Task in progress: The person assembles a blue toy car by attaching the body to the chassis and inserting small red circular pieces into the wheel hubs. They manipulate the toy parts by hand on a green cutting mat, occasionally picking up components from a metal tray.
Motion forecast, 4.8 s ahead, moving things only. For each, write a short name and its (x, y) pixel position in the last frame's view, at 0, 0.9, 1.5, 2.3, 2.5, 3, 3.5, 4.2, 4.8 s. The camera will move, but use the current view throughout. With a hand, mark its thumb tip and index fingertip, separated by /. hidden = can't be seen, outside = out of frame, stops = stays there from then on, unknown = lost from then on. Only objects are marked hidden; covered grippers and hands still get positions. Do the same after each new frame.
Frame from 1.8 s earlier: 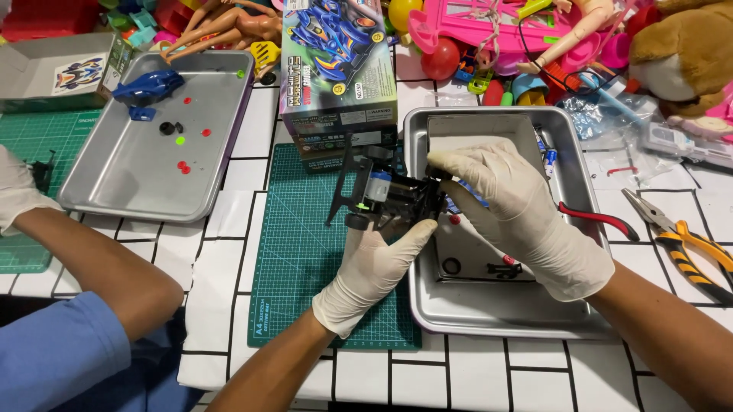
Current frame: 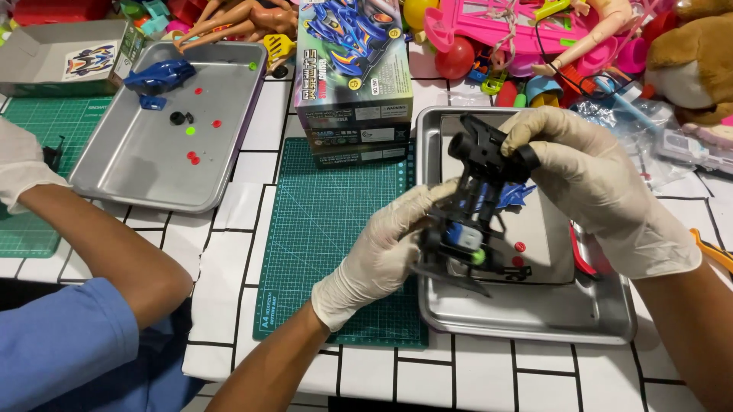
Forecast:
black toy car chassis: (472, 206) (428, 218) (426, 216) (447, 215) (447, 214) (446, 219) (448, 220) (432, 211) (431, 222)
black toy tire: (523, 159) (478, 183) (462, 185) (469, 176) (468, 178) (466, 183) (466, 185) (447, 173) (459, 207)
left hand: (431, 239)/(454, 195) (409, 189)/(416, 177) (405, 191)/(406, 182) (439, 222)/(436, 184) (438, 225)/(435, 186) (444, 231)/(428, 197) (448, 230)/(436, 191) (415, 206)/(414, 175) (424, 203)/(412, 170)
right hand: (523, 155)/(512, 151) (483, 173)/(478, 167) (481, 173)/(471, 170) (466, 187)/(475, 161) (468, 190)/(478, 165) (465, 194)/(472, 172) (471, 195)/(471, 178) (465, 199)/(460, 149) (461, 225)/(465, 199)

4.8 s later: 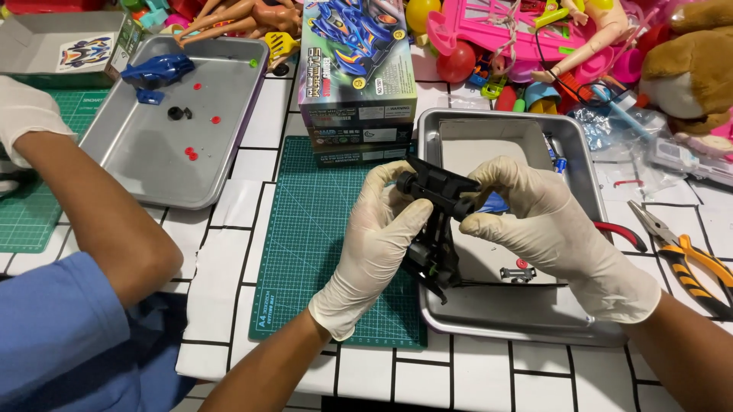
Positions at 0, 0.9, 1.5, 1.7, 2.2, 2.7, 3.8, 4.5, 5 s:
black toy car chassis: (433, 223) (423, 213) (421, 209) (425, 206) (426, 207) (455, 190) (437, 183) (439, 172) (434, 174)
black toy tire: (463, 208) (448, 218) (447, 217) (455, 206) (464, 186) (497, 167) (473, 147) (463, 133) (459, 133)
left hand: (427, 204)/(415, 171) (447, 233)/(417, 163) (447, 232)/(411, 165) (430, 215)/(401, 157) (409, 197)/(385, 156) (431, 210)/(436, 198) (419, 198)/(426, 195) (450, 214)/(435, 177) (444, 213)/(432, 180)
right hand: (463, 227)/(467, 201) (455, 229)/(465, 211) (454, 225)/(462, 206) (462, 209)/(469, 194) (462, 205)/(461, 155) (497, 175)/(500, 149) (489, 186)/(469, 158) (473, 197)/(472, 172) (455, 221)/(435, 192)

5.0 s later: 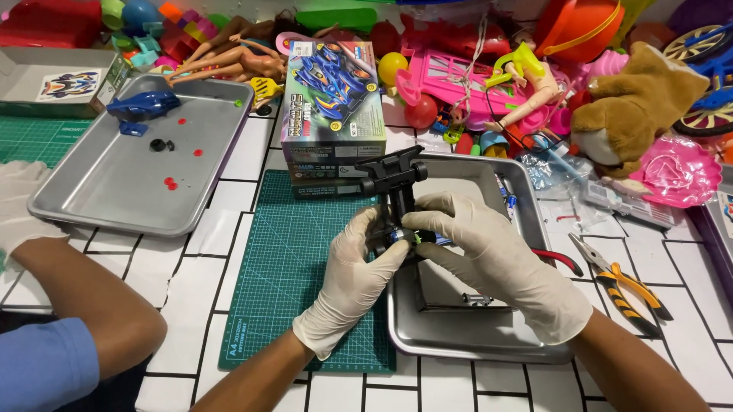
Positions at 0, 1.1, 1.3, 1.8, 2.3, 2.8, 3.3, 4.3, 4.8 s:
blue toy car body: (444, 227) (444, 227) (444, 227) (451, 215) (472, 194) (463, 190) (458, 198) (478, 193) (401, 216)
black toy tire: (420, 172) (429, 177) (426, 177) (435, 185) (433, 186) (433, 190) (421, 181) (401, 166) (400, 171)
left hand: (409, 240)/(398, 211) (405, 238)/(398, 213) (400, 238)/(393, 209) (404, 240)/(397, 212) (402, 239)/(393, 208) (403, 244)/(394, 211) (381, 224)/(382, 196) (368, 213)/(392, 194) (385, 224)/(382, 186)
right hand: (418, 248)/(400, 222) (423, 255)/(406, 217) (455, 239)/(443, 200) (463, 233)/(467, 220) (465, 204)/(460, 182) (469, 216)/(464, 185) (464, 228)/(456, 181) (505, 234)/(490, 172) (430, 257)/(425, 205)

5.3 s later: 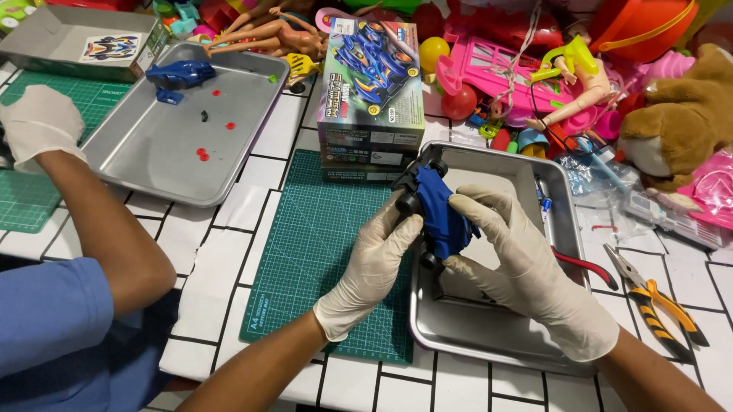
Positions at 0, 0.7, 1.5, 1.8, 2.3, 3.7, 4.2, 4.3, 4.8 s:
blue toy car body: (441, 213) (434, 215) (433, 214) (433, 214) (434, 214) (428, 213) (426, 221) stops
left hand: (419, 216)/(429, 186) (428, 223)/(443, 200) (432, 227)/(442, 210) (432, 227)/(442, 213) (430, 227)/(443, 205) (441, 233)/(440, 205) (451, 230)/(435, 200) (450, 231)/(434, 202) (447, 244)/(433, 218)
right hand: (447, 255)/(453, 199) (441, 282)/(443, 206) (442, 258)/(452, 204) (445, 259)/(455, 204) (446, 261)/(456, 206) (446, 262)/(447, 214) (441, 266)/(439, 215) stops

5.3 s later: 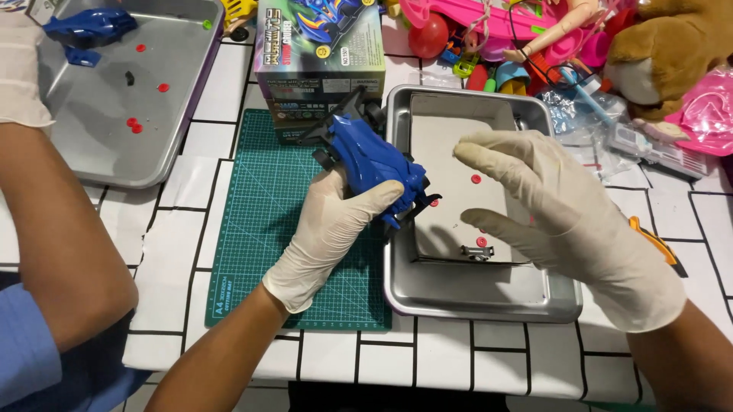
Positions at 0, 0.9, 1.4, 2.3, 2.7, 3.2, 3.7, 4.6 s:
black toy car chassis: (369, 166) (360, 173) (366, 176) (373, 182) (372, 175) (373, 176) (389, 179) (414, 205)
blue toy car body: (378, 166) (377, 161) (377, 158) (415, 159) (462, 148) (455, 140) stops
black toy tire: (374, 113) (362, 137) (363, 132) (363, 137) (354, 133) (359, 133) (362, 142) (397, 163)
small black clip with metal contacts: (476, 252) (476, 252) (476, 252) (476, 252) (476, 252) (479, 217) (482, 174) (433, 208)
left hand: (398, 184)/(395, 169) (394, 196)/(387, 184) (392, 187)/(386, 172) (391, 178)/(389, 157) (376, 171)/(382, 150) (377, 171)/(387, 147) (405, 214)/(395, 193) (423, 228)/(421, 172)
right hand: (465, 215)/(464, 151) (466, 250)/(469, 240) (477, 222)/(475, 231) (459, 208)/(458, 153) (483, 182)/(489, 163) (460, 245)/(471, 233) (498, 183)/(489, 179) (450, 193)/(444, 200)

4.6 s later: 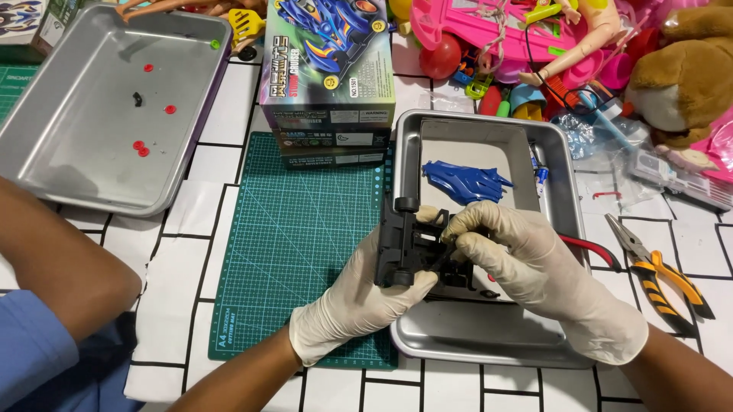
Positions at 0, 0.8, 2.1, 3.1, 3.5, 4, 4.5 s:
black toy car chassis: (424, 250) (429, 247) (428, 245) (381, 211) (365, 212) (352, 219) (376, 213)
blue toy car body: (466, 183) (466, 183) (466, 183) (474, 178) (474, 171) (469, 166) (471, 178)
black toy tire: (407, 205) (423, 208) (418, 200) (381, 167) (363, 172) (347, 186) (374, 170)
small black clip with metal contacts: (444, 254) (440, 232) hidden hidden hidden hidden hidden
left hand: (433, 274)/(431, 215) (436, 277)/(432, 221) (422, 275)/(420, 272) (381, 223)/(385, 186) (372, 219)/(366, 179) (374, 211)/(365, 185) (380, 223)/(380, 187)
right hand: (463, 240)/(456, 244) (453, 233)/(451, 226) (434, 258)/(441, 218) (487, 206)/(488, 172) (503, 216)/(497, 191) (499, 275)/(485, 274) (486, 212)/(490, 177)

